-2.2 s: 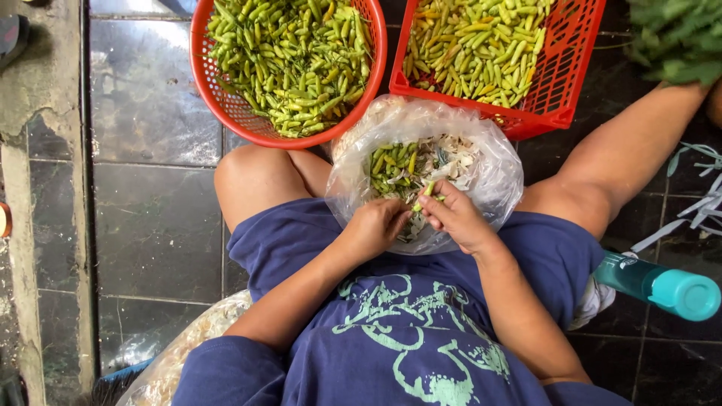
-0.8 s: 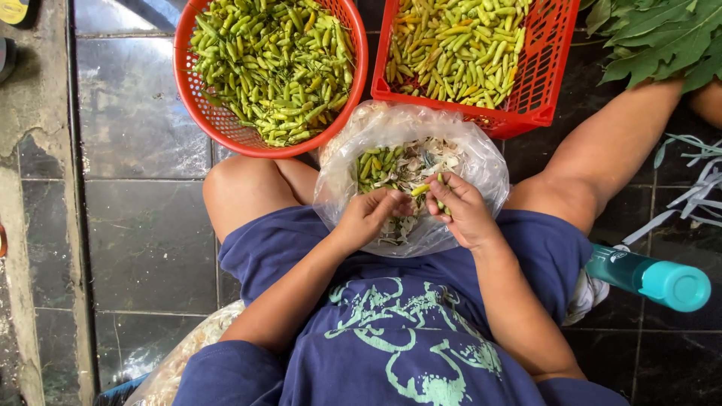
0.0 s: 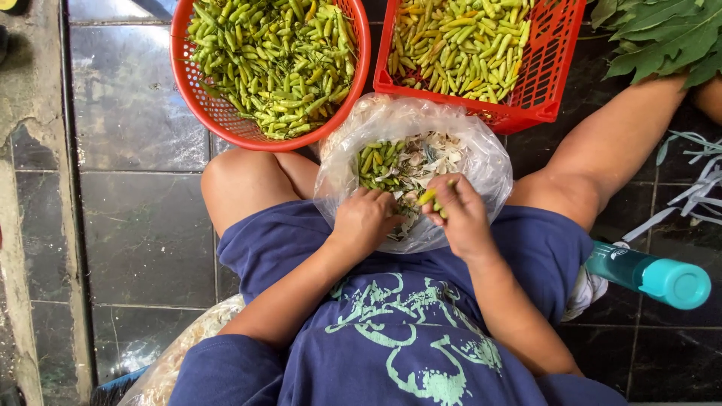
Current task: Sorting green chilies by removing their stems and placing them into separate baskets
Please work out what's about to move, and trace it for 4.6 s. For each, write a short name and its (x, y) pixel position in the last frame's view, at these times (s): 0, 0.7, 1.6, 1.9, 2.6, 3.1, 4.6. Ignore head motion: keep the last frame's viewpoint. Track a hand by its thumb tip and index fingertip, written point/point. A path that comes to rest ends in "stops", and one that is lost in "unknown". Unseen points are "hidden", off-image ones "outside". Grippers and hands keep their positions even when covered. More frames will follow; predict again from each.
handful of green chilies: (434, 200) (418, 194) (418, 200) (449, 194) (443, 198) stops
left hand: (398, 219)/(389, 208) (395, 191)/(391, 191) (393, 195)/(395, 198) (394, 219)/(397, 209) (397, 192)/(391, 184) (395, 191)/(387, 188) (386, 189)/(388, 189)
right hand: (444, 181)/(433, 189) (409, 188)/(408, 183) (413, 191)/(407, 191) (451, 177)/(447, 175) (442, 176)/(441, 180) (428, 183)/(425, 176) (437, 184)/(435, 179)

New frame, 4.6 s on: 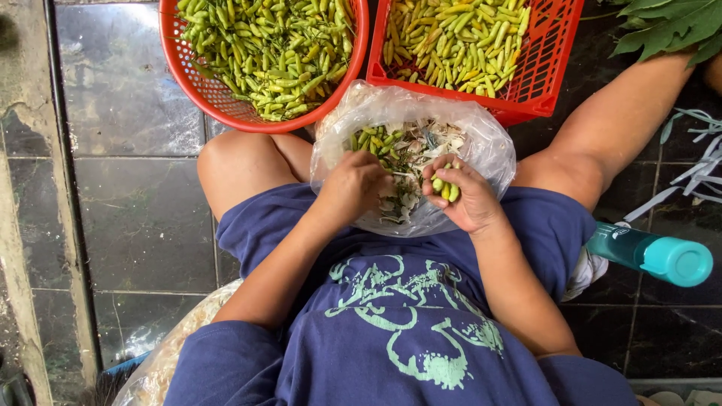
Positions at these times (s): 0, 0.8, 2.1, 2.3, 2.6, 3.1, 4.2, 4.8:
handful of green chilies: (447, 187) (420, 184) (447, 190) (426, 192) (424, 187) (434, 196) (417, 190) (436, 201)
left hand: (388, 175)/(390, 176) (396, 177)/(391, 181) (388, 157)/(389, 152) (406, 179)/(399, 174) (395, 190)/(390, 193) (364, 169)/(362, 170) (392, 182)/(390, 186) (380, 164)/(381, 151)
right hand: (440, 170)/(438, 165) (403, 186)/(405, 172) (446, 162)/(439, 170) (415, 180)/(414, 167) (405, 189)/(407, 181) (431, 169)/(430, 178) (399, 194)/(402, 185) (428, 176)/(415, 169)

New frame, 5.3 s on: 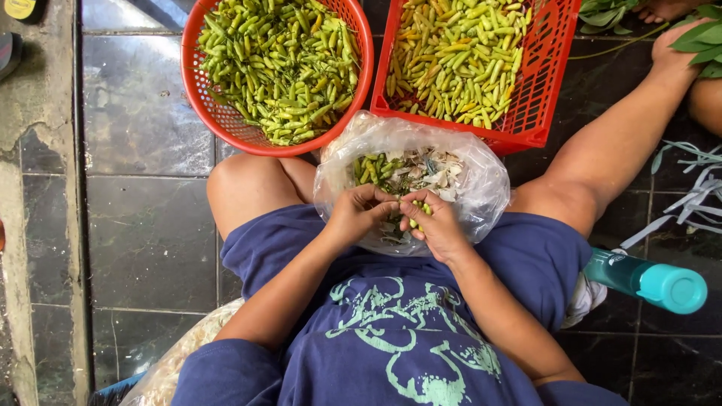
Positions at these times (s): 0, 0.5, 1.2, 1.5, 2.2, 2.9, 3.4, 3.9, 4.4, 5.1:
handful of green chilies: (420, 213) (436, 219) (433, 203) (430, 212) (510, 69) hidden hidden hidden hidden hidden
handful of green chilies: hidden hidden hidden hidden hidden (398, 189) (400, 202) (403, 208) (427, 201) (422, 203)
left hand: (398, 208)/(396, 205) (382, 173)/(383, 162) (401, 197)/(403, 197) (403, 201)/(404, 203) (379, 175)/(382, 164) (385, 188)/(386, 185) (383, 189)/(388, 189) (390, 200)/(387, 203) (387, 170)/(385, 167) (399, 166)/(393, 165)
right hand: (405, 204)/(404, 200) (429, 195)/(424, 195) (422, 193)/(419, 186) (426, 191)/(417, 185) (585, 32)/(497, 25) (397, 198)/(399, 185) (416, 200)/(410, 190) (398, 212)/(399, 203) (427, 185)/(422, 181) (420, 185)/(417, 178)

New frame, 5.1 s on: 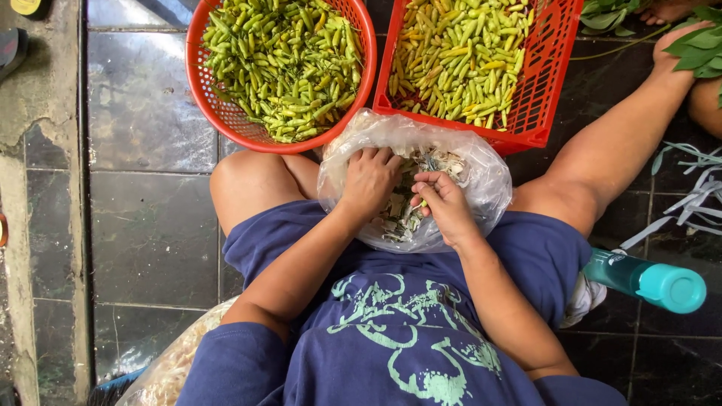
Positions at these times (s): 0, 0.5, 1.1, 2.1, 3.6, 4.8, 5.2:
handful of green chilies: (422, 203) (408, 190) (416, 193) (425, 205) (391, 179) (424, 191) (420, 188)
left hand: (399, 166)/(393, 165) (393, 192)/(403, 183) (402, 199)/(401, 191) (379, 168)/(378, 163) (385, 238)/(379, 232) (381, 164)/(372, 162) (395, 174)/(388, 178)
right hand: (419, 184)/(416, 178) (417, 184)/(414, 181) (410, 190)/(407, 182) (423, 191)/(418, 187) (381, 184)/(393, 184) (434, 171)/(418, 178) (405, 187)/(411, 179)

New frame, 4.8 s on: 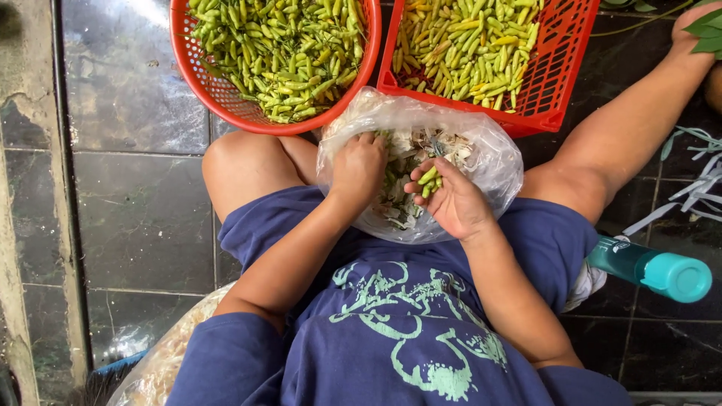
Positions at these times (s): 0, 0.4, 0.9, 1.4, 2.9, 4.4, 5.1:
handful of green chilies: (430, 180) (424, 177) (433, 175) (439, 178) (413, 198) (439, 190) (422, 189)
left hand: (384, 151)/(375, 148) (400, 162)/(392, 166) (396, 177)/(395, 178) (393, 179)/(390, 181) (394, 181)/(394, 186) (378, 186)/(377, 187) (397, 194)/(400, 191)
right hand: (441, 160)/(424, 166) (410, 175)/(415, 167) (424, 173)/(421, 163) (438, 175)/(436, 166) (404, 198)/(403, 191) (445, 168)/(432, 167) (403, 193)/(403, 179)

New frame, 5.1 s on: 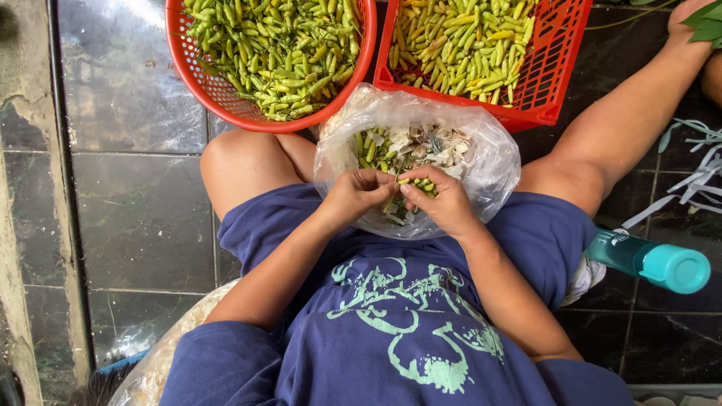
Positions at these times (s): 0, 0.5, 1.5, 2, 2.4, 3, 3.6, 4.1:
handful of green chilies: (421, 185) (422, 192) (436, 190) (433, 184) (428, 190) (436, 188) (434, 188) (430, 178)
left hand: (395, 191)/(398, 187) (395, 185)/(398, 182) (378, 160)/(373, 158) (393, 176)/(390, 175) (399, 194)/(403, 197) (379, 178)/(375, 183) (390, 169)/(388, 164) (396, 165)/(396, 171)
right hand: (401, 190)/(402, 175) (419, 181)/(415, 175) (441, 170)/(430, 165) (421, 168)/(416, 159) (421, 170)/(413, 172) (430, 172)/(419, 171) (426, 172)/(418, 174) (408, 178)/(409, 171)

